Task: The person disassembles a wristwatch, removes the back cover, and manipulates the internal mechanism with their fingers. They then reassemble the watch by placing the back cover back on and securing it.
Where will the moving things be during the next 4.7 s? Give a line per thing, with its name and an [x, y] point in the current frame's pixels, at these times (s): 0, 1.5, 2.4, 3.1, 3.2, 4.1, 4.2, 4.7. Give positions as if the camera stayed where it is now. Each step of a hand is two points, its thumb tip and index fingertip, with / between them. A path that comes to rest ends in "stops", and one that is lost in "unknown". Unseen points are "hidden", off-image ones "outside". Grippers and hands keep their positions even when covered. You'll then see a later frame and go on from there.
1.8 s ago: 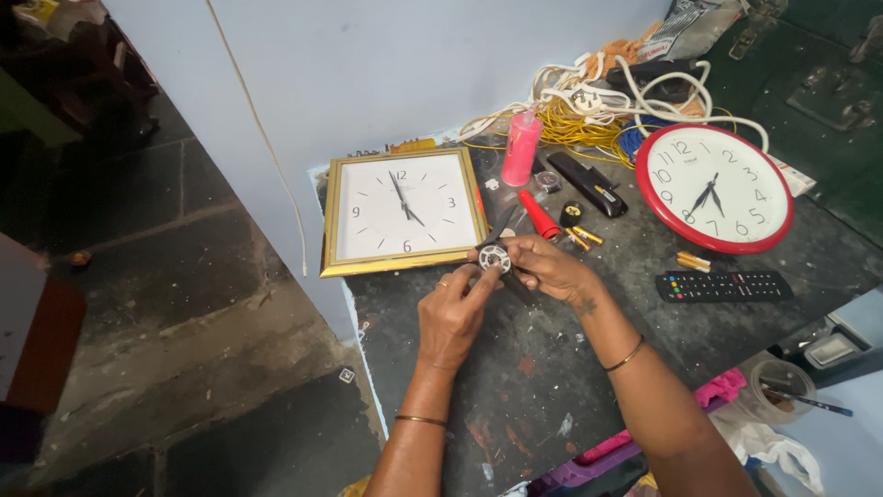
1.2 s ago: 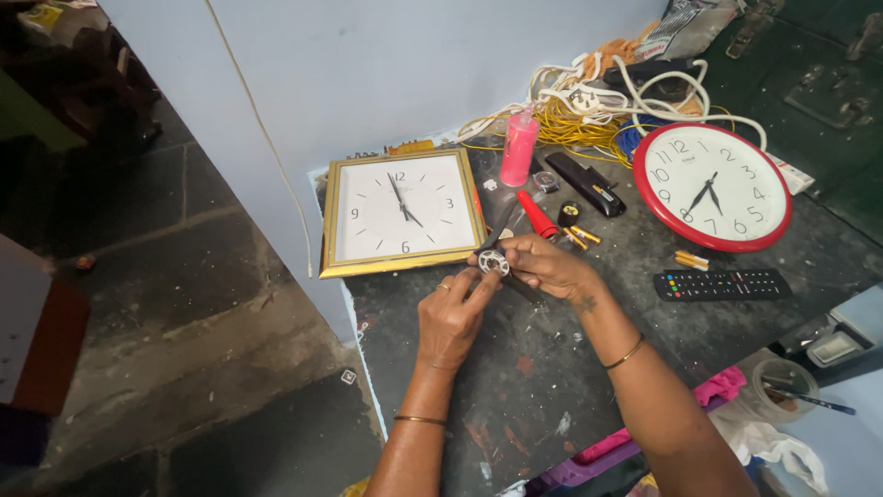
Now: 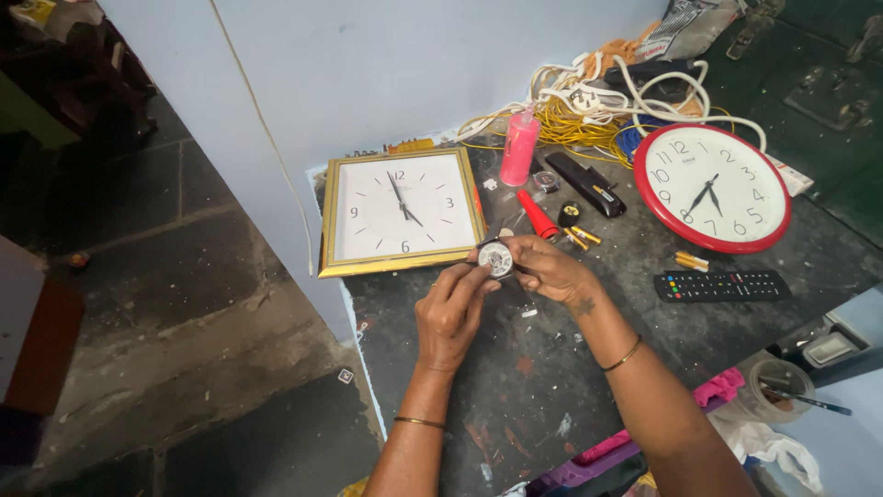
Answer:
wristwatch with black strap: [495, 260] [481, 268] [475, 271] [486, 266] stops
left hand: [495, 282]/[485, 267] [479, 282]/[474, 277] [478, 284]/[469, 286] [481, 277]/[475, 272] [480, 277]/[475, 269] [484, 285]/[487, 270] stops
right hand: [515, 242]/[483, 255] [487, 273]/[469, 261] [484, 277]/[465, 262] [499, 254]/[493, 272] [500, 253]/[494, 272] [505, 249]/[495, 273] stops

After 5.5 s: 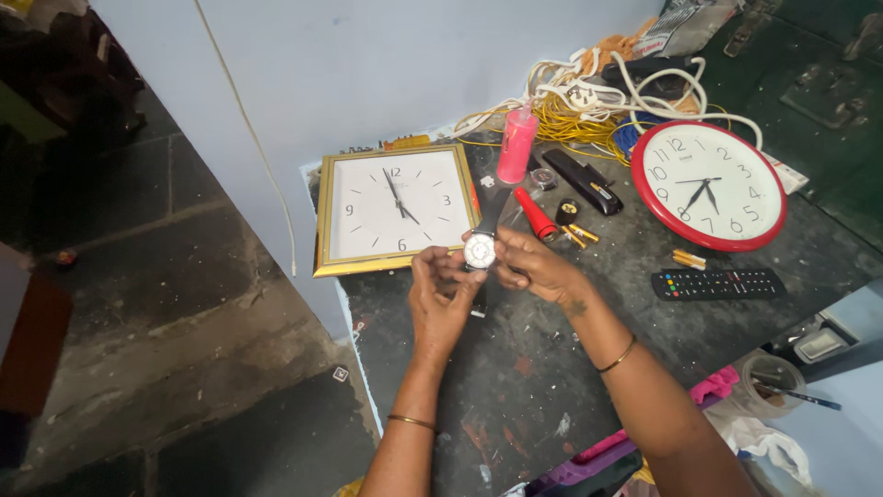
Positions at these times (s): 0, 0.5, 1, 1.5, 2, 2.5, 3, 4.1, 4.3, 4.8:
wristwatch with black strap: [479, 251] [479, 259] [478, 262] [479, 263] [479, 262] [480, 263] [480, 264] [466, 260] [454, 259] [453, 257]
left hand: [481, 275]/[446, 254] [484, 279]/[449, 248] [486, 280]/[458, 250] [488, 281]/[467, 248] [487, 282]/[469, 246] [489, 283]/[470, 247] [489, 282]/[469, 247] [481, 277]/[461, 246] [473, 274]/[448, 245] [470, 272]/[445, 243]
right hand: [501, 246]/[474, 240] [498, 252]/[474, 246] [496, 256]/[480, 259] [497, 256]/[480, 259] [496, 253]/[476, 257] [496, 255]/[477, 258] [497, 254]/[480, 261] [492, 253]/[476, 251] [481, 268]/[486, 267] [486, 291]/[481, 283]

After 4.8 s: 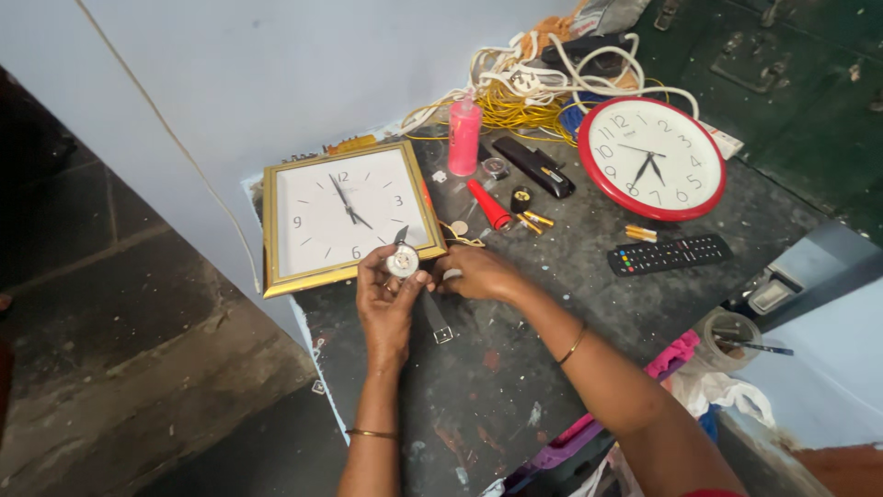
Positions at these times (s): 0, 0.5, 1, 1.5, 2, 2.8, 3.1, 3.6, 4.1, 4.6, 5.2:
right hand: [445, 290]/[439, 282] [450, 276]/[443, 273] [508, 201]/[512, 199] [577, 199]/[574, 197] [563, 221]/[562, 216] [681, 204]/[673, 202] [621, 314]/[627, 290] [590, 305]/[600, 281] [497, 214]/[502, 206] [494, 226]/[500, 208] [537, 220]/[540, 208]

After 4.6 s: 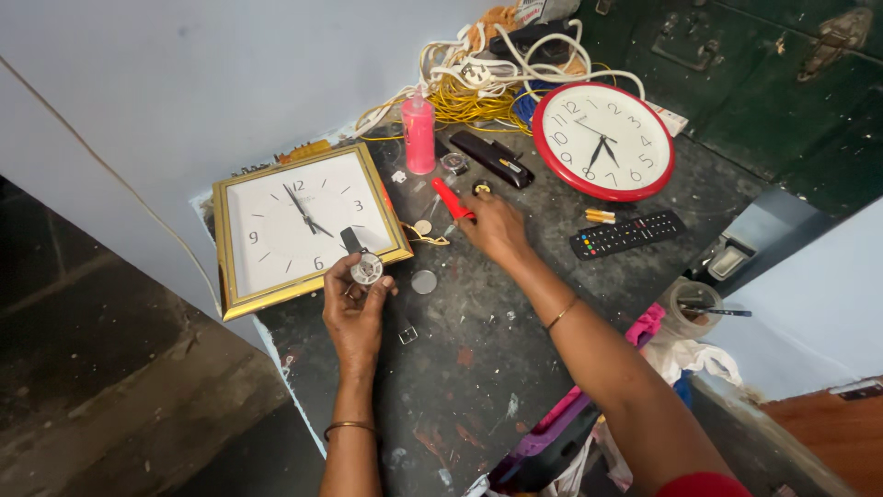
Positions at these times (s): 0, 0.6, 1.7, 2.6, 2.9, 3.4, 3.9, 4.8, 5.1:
wristwatch with black strap: [366, 269] [366, 268] [366, 268] [367, 267] [369, 268] [368, 272] [327, 267] hidden hidden
gold AA battery: [504, 211] [504, 211] [501, 216] hidden hidden [485, 194] stops
gold AA battery: [496, 218] [496, 218] [492, 222] hidden hidden [481, 200] stops
left hand: [386, 278]/[359, 257] [385, 277]/[358, 257] [385, 278]/[359, 256] [387, 277]/[360, 255] [390, 277]/[364, 256] [388, 280]/[358, 262] [350, 273]/[316, 261] [229, 396]/[192, 387] [240, 397]/[200, 388]
right hand: [458, 223]/[462, 205] [500, 213]/[502, 202] [496, 233]/[504, 215] [485, 217]/[492, 210] [487, 208]/[495, 207] [584, 191]/[587, 193] [551, 391]/[551, 380] [332, 417]/[336, 389] [322, 419]/[311, 400]

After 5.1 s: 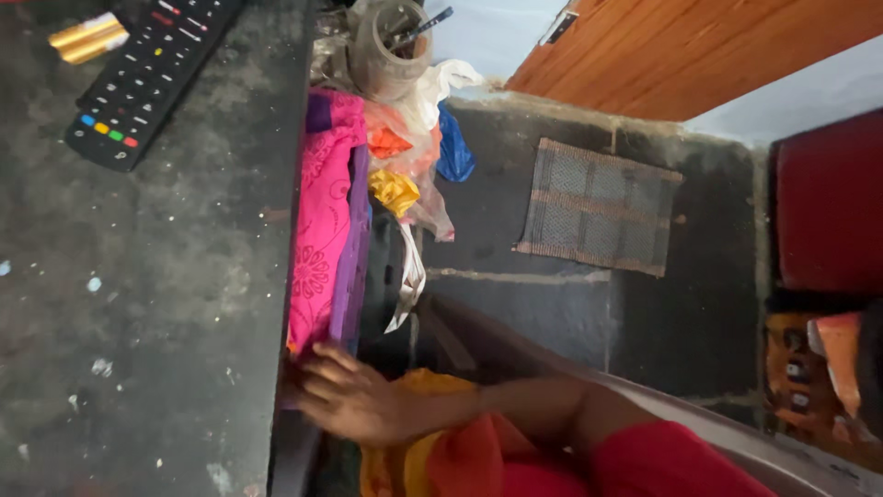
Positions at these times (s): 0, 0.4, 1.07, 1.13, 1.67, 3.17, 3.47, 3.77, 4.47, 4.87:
wristwatch with black strap: hidden hidden [195, 256] [238, 248] [380, 227] [285, 202] [281, 200] [284, 197] stops
left hand: [217, 406]/[171, 404] [173, 407]/[109, 411] [222, 262]/[140, 238] [264, 257]/[198, 230] [397, 243]/[361, 203] [310, 211]/[262, 185] [305, 208]/[258, 182] [310, 206]/[263, 180] stops
right hand: [308, 414]/[293, 398] [431, 409]/[414, 395] [488, 257]/[489, 237] [471, 255]/[472, 236] [393, 203]/[405, 180] [417, 101]/[423, 90] [401, 112]/[407, 96] [391, 112]/[395, 99] [446, 114]/[442, 115] [481, 89]/[478, 82]

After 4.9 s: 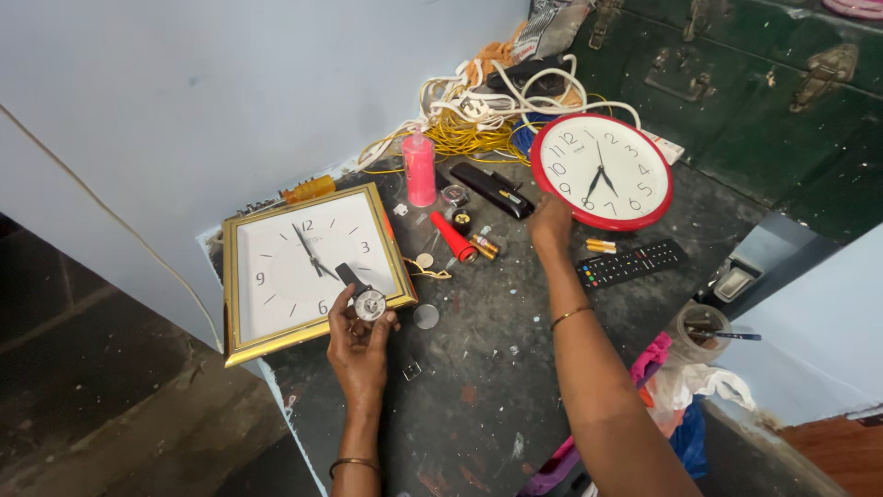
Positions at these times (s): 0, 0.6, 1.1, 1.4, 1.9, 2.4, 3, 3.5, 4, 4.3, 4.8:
wristwatch with black strap: [370, 305] [374, 304] [376, 305] [375, 305] [375, 305] [374, 307] [375, 306] [358, 313] [356, 318] stops
thin metal pin tool: hidden hidden hidden hidden hidden hidden hidden hidden [383, 277] [383, 294] [385, 302]
left hand: [389, 314]/[354, 286] [392, 314]/[357, 286] [393, 316]/[361, 287] [393, 316]/[360, 286] [392, 316]/[360, 285] [391, 316]/[358, 287] [390, 317]/[359, 287] [377, 322]/[341, 296] [375, 329]/[340, 297] [374, 338]/[341, 305] [370, 334]/[344, 303]
right hand: [542, 205]/[540, 197] [516, 183]/[514, 180] [524, 165]/[525, 167] [522, 162]/[526, 164] [521, 179]/[519, 180] [522, 169]/[519, 167] [507, 157]/[504, 157] [462, 192]/[461, 191] [393, 273]/[380, 250] [392, 297]/[373, 282] [390, 307]/[389, 297]

